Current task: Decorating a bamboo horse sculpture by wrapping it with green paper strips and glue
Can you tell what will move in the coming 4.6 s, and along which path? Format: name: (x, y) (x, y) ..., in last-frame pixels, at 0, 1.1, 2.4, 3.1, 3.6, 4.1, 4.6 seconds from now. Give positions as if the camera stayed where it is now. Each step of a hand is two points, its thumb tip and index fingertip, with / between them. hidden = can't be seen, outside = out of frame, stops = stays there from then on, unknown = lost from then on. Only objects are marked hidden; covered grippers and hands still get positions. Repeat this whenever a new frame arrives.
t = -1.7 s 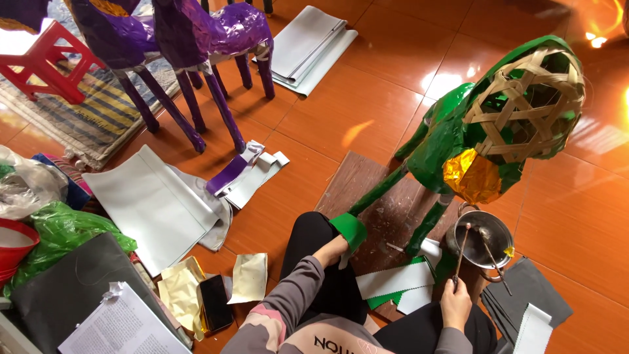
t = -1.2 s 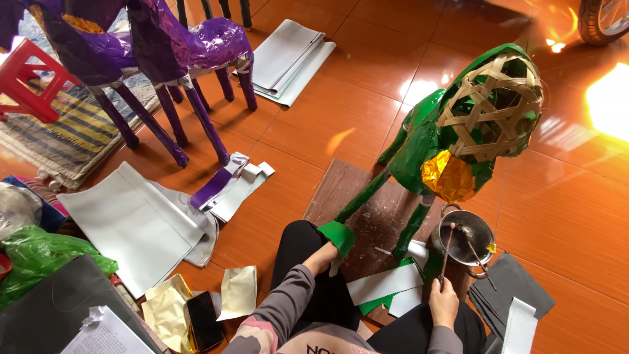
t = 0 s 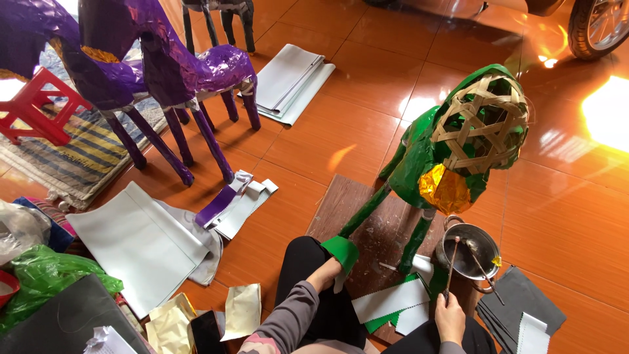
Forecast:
left hand: (340, 289)/(346, 277) (345, 283)/(354, 259) (344, 284)/(356, 261) (354, 259)/(358, 258) (352, 268)/(355, 261) (349, 271)/(353, 260) (350, 257)/(357, 254)

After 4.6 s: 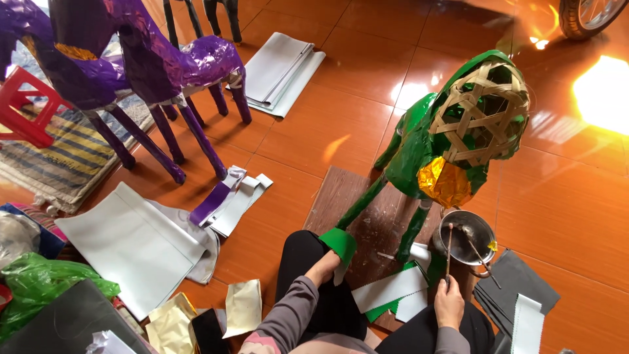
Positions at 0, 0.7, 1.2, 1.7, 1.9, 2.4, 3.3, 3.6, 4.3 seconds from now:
right hand: (444, 279)/(448, 274) (444, 279)/(447, 274) (443, 279)/(446, 274) (443, 279)/(446, 274) (443, 278)/(446, 273) (443, 278)/(446, 274) (445, 275)/(451, 271) (453, 267)/(456, 261) (450, 255)/(452, 252)

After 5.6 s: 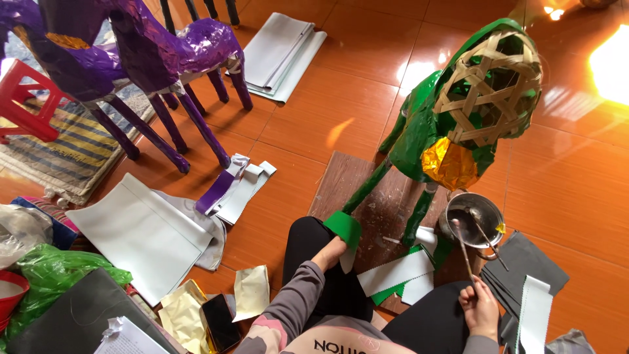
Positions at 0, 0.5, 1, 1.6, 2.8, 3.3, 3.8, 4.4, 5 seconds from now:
green paper strip with white back: (345, 227) (363, 238) (367, 232) stops
wooden glue brush: (464, 250) (476, 247) (485, 251) (402, 260) (387, 284) (376, 217) (377, 222) (379, 235) (379, 234)
left hand: (349, 246)/(352, 245) (368, 253)/(367, 240) (356, 244)/(362, 228) (364, 248)/(358, 242) (364, 245)/(357, 251) (365, 249)/(358, 252) (360, 245)/(358, 253) (365, 250)/(371, 249) (364, 249)/(371, 248)
right hand: (476, 279)/(472, 275) (484, 278)/(480, 273) (485, 288)/(480, 276) (407, 272)/(404, 262) (395, 313)/(392, 305) (381, 239)/(380, 229) (381, 240)/(378, 236) (389, 262)/(386, 246) (387, 261)/(385, 242)

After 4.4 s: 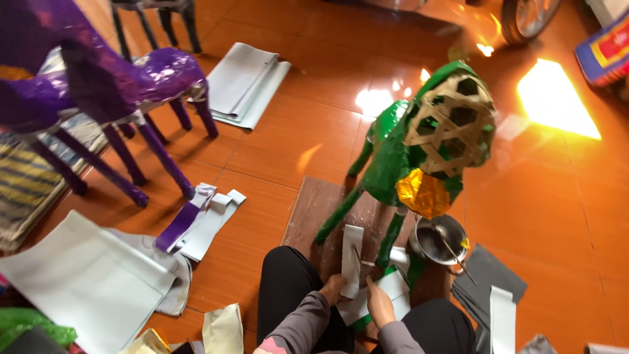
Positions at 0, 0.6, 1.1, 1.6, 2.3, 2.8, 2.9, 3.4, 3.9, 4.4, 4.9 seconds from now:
wooden glue brush: (361, 264) (361, 263) (356, 313) (358, 310) (370, 311) (365, 313) (364, 314) (360, 316) (404, 320) (447, 248) (430, 258)
right hand: (373, 292)/(368, 274) (372, 291)/(367, 271) (374, 342)/(368, 329) (381, 338)/(372, 332) (387, 337)/(380, 337) unknown

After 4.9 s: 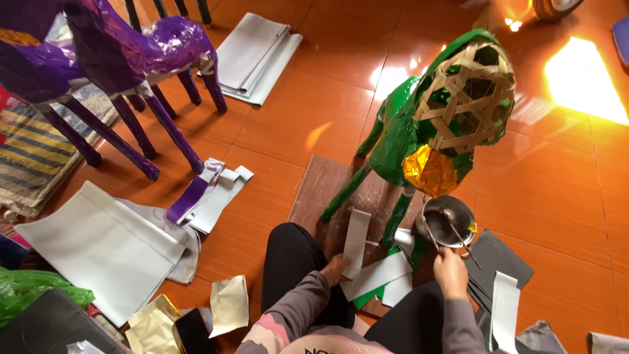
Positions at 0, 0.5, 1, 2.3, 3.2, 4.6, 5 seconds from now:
green paper strip with white back: (356, 244) (355, 243) (354, 242) (356, 243) (357, 245) (367, 253) (369, 248)
wooden glue brush: (432, 238) (426, 263) (383, 271) (362, 293) (439, 237) stops
left hand: (350, 261)/(355, 258) (351, 260)/(354, 256) (353, 267)/(354, 254) (359, 278)/(357, 263) (355, 258)/(360, 257) (364, 258)/(372, 247) (364, 252)/(371, 241)
right hand: (441, 256)/(438, 250) (432, 295)/(429, 284) (391, 286)/(391, 291) (388, 317)/(374, 303) (396, 288)/(395, 280) (375, 275)/(369, 264) (364, 276)/(361, 262)

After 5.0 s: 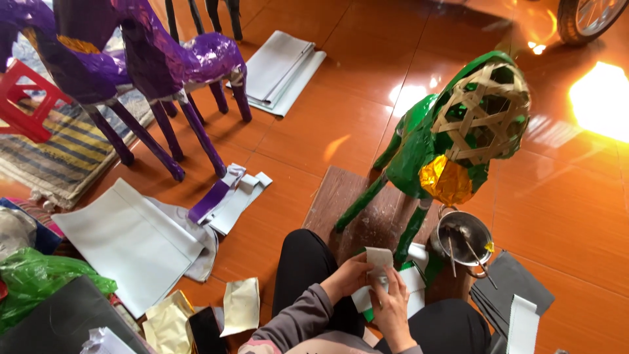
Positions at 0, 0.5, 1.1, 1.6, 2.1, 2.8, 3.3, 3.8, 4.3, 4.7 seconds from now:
green paper strip with white back: (379, 263) (380, 260) (382, 260) (382, 262) (385, 276) (430, 252) (453, 221) (459, 221) (452, 219) (452, 217)
left hand: (374, 266)/(381, 255) (374, 264)/(381, 252) (375, 264)/(384, 252) (378, 262)/(386, 253) (377, 265)/(379, 250) (354, 239)/(358, 236) (359, 202)/(363, 198) (358, 196)/(359, 193) (355, 196)/(357, 192) (354, 191)/(355, 189)
right hand: (373, 291)/(370, 276) (372, 291)/(369, 276) (382, 284)/(379, 273) (387, 279)/(385, 275) (400, 275)/(398, 273) (502, 274)/(499, 271) (534, 248)/(543, 251) (547, 244)/(557, 248) (539, 240)/(548, 245) (537, 237)/(543, 244)

